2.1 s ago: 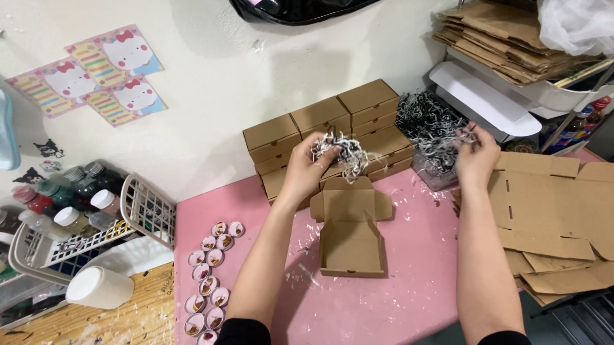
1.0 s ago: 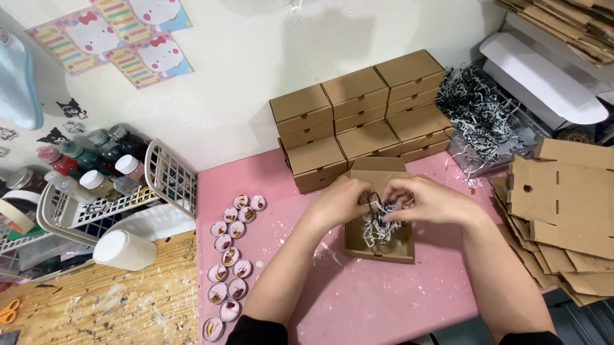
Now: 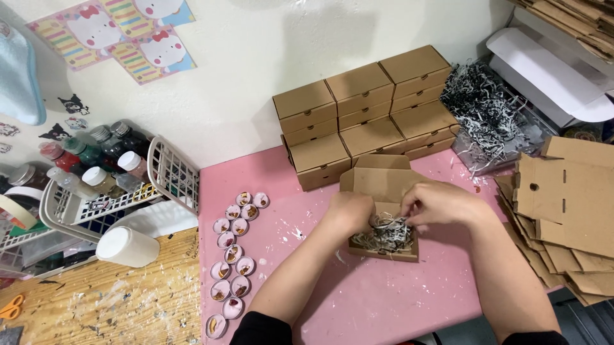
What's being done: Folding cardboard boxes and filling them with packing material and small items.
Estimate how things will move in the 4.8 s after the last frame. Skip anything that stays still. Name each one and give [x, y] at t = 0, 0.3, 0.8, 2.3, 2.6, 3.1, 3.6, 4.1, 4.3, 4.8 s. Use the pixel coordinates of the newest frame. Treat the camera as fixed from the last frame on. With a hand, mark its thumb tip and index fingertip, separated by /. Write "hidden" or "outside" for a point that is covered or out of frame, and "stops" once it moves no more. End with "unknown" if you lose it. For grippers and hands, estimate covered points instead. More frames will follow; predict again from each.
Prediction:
clump of black and white shredded paper: [388, 234] [389, 237] [396, 232] [397, 222] [397, 221] [396, 221] [386, 229] stops
small clear plastic bag: hidden hidden hidden hidden [471, 111] [472, 114] [477, 119] [502, 116] [479, 137] [364, 220]
left hand: [363, 230]/[363, 221] [370, 211]/[369, 214] [383, 237]/[380, 226] [387, 234]/[386, 214] [388, 232]/[387, 213] [391, 233]/[386, 208] [401, 223]/[399, 195] [392, 210]/[383, 174] [391, 199]/[376, 158] [353, 231]/[348, 210]
right hand: [409, 224]/[407, 222] [403, 222]/[393, 222] [493, 142]/[499, 138] [474, 116]/[477, 108] [483, 108]/[481, 105] [471, 109]/[478, 110] [485, 110]/[489, 107] [514, 108]/[519, 103] [478, 131]/[483, 129] [363, 218]/[363, 213]

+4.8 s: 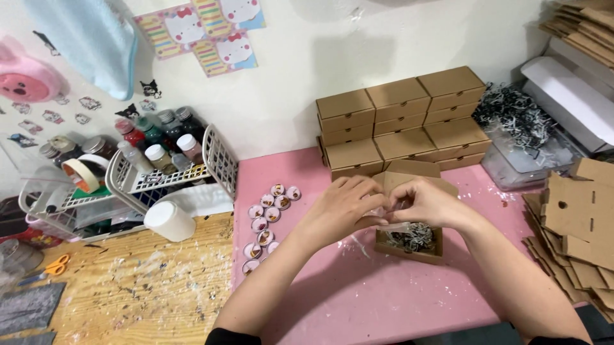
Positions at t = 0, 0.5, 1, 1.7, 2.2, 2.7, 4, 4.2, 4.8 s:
small clear plastic bag: [393, 218] [353, 228] [352, 236] [360, 243] [348, 223] [309, 165] [359, 241] [367, 246] [371, 246]
pink tealight candle: [293, 193] [293, 193] [293, 193] [293, 193] [293, 193] [293, 193] [373, 186] [369, 200] [365, 210]
left hand: [384, 224]/[381, 204] [350, 216]/[343, 204] [351, 214]/[348, 207] [350, 231]/[355, 224] [328, 210]/[333, 207] [298, 169]/[298, 164] [350, 220]/[346, 220] [356, 231]/[356, 226] [358, 234]/[359, 228]
right hand: [390, 218]/[391, 214] [368, 221]/[364, 200] [367, 222]/[365, 218] [369, 236]/[371, 232] [366, 244]/[364, 247] [326, 236]/[319, 212] [382, 197]/[378, 176] [381, 210]/[370, 187] [377, 213]/[366, 198]

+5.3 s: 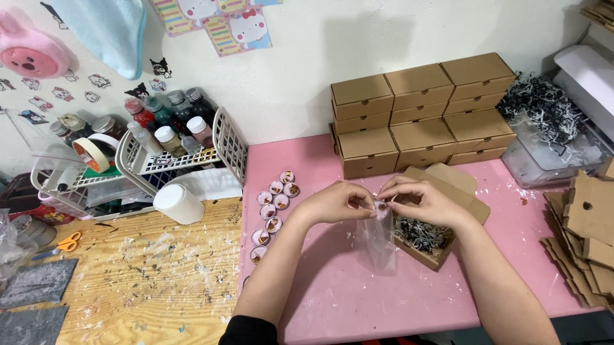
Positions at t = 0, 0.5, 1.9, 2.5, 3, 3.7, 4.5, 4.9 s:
brown cardboard mailer box: [428, 230] [428, 230] [432, 230] [444, 236] [448, 223] [406, 194] stops
clump of black and white shredded paper: [421, 232] [421, 232] [421, 232] [442, 239] [448, 226] [405, 193] [408, 202] hidden
small clear plastic bag: [380, 238] [377, 218] [416, 231] [433, 243] [437, 229] [399, 198] hidden hidden
pink tealight candle: [380, 208] [383, 216] [428, 234] [439, 243] [442, 231] [404, 197] hidden hidden
left hand: [372, 218]/[372, 214] [378, 203]/[372, 203] [399, 257]/[394, 188] [416, 269]/[408, 208] [419, 262]/[406, 199] [395, 221]/[369, 175] [397, 219]/[373, 182] [386, 205]/[379, 185]
right hand: [390, 208]/[378, 199] [390, 200]/[385, 175] [428, 226]/[431, 217] [472, 223]/[471, 227] [472, 211]/[476, 209] [433, 199]/[427, 189] [427, 200]/[431, 179] [421, 210]/[422, 188]

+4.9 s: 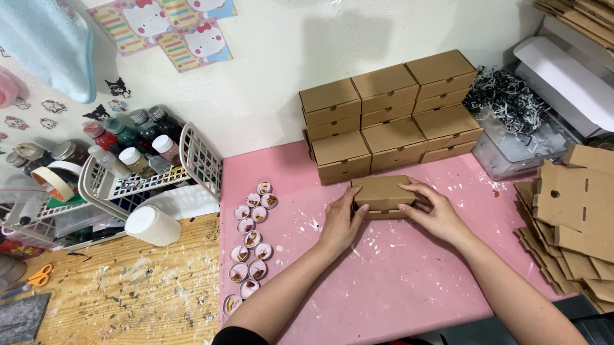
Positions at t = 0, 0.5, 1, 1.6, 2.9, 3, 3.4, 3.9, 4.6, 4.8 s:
brown cardboard mailer box: [383, 196] [381, 196] [386, 192] [424, 139] [443, 109] stops
brown foldable cardboard box blank: [581, 203] [581, 203] [581, 203] [581, 203] [581, 203] [581, 203] outside outside outside outside
left hand: [367, 206]/[359, 186] [372, 212]/[357, 191] [384, 226]/[353, 185] [420, 195]/[416, 161] [442, 158]/[432, 118] [448, 159]/[443, 121] [524, 225]/[536, 201] [530, 222]/[540, 190] [526, 222]/[541, 199] [531, 218]/[540, 201]
right hand: [402, 207]/[401, 185] [398, 217]/[397, 192] [410, 202]/[410, 175] [460, 152]/[461, 138] [478, 111]/[495, 97] [483, 127]/[502, 115] [548, 180]/[563, 189] [540, 182]/[562, 184] [587, 179]/[588, 181] [596, 192]/[593, 198]

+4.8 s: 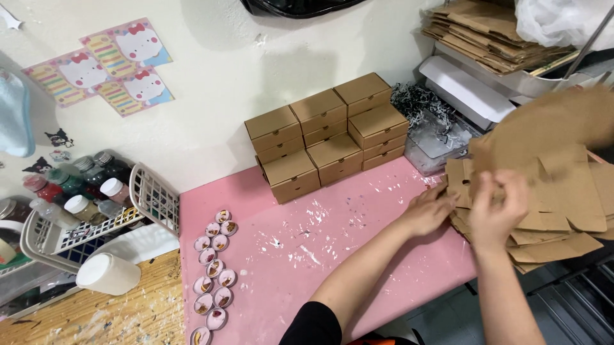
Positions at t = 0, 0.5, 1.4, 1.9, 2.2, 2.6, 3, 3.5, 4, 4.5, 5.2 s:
brown foldable cardboard box blank: [542, 139] [324, 199] [322, 232] [313, 238] [312, 237] [311, 230] [312, 233] [319, 227] [315, 224] stops
small clear plastic bag: hidden hidden hidden hidden hidden hidden hidden hidden [419, 120] [361, 226] [371, 222]
left hand: [451, 208]/[457, 192] [321, 237]/[282, 183] [310, 258]/[291, 222] [310, 302]/[289, 222] [312, 285]/[298, 228] [311, 264]/[306, 250] [312, 273]/[302, 266] [311, 265]/[309, 241] [314, 269]/[311, 239] [337, 235]/[333, 210] [401, 154]/[399, 143]
right hand: [485, 176]/[485, 182] [351, 248]/[349, 243] [350, 262]/[335, 203] [322, 262]/[315, 216] [327, 243]/[319, 218] [332, 242]/[332, 227] [331, 270]/[342, 258] [394, 154]/[406, 136] [430, 115]/[427, 112] [372, 243]/[373, 234] [422, 121]/[424, 113]

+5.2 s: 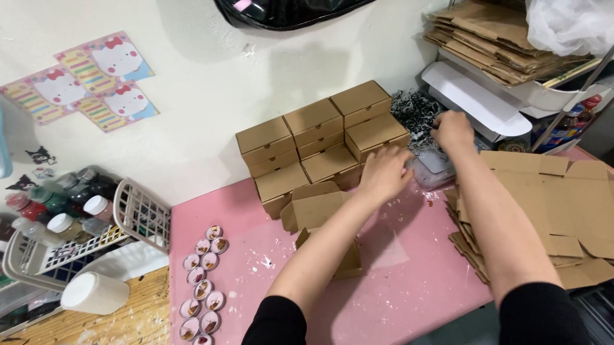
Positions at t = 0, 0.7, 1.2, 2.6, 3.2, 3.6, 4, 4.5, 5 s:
small clear plastic bag: [386, 244] [386, 244] [386, 244] [386, 244] [386, 244] [386, 244] [381, 239] [297, 249] [267, 257]
clump of black and white shredded paper: hidden [438, 132] [416, 122] [325, 250] [329, 264] [336, 253] [334, 251] [319, 261] [319, 261]
left hand: [413, 172]/[410, 160] [433, 132]/[432, 121] [407, 117]/[405, 108] [313, 254]/[312, 240] [313, 257]/[309, 240] [336, 288]/[327, 277] [327, 281]/[329, 255] [297, 234]/[305, 221] [278, 241]/[276, 238]
right hand: [434, 135]/[436, 125] [435, 146]/[443, 140] [410, 147]/[423, 120] [339, 247]/[327, 230] [334, 261]/[325, 248] [371, 235]/[366, 214] [383, 244]/[380, 227] [311, 226]/[308, 234] [296, 253]/[290, 220]

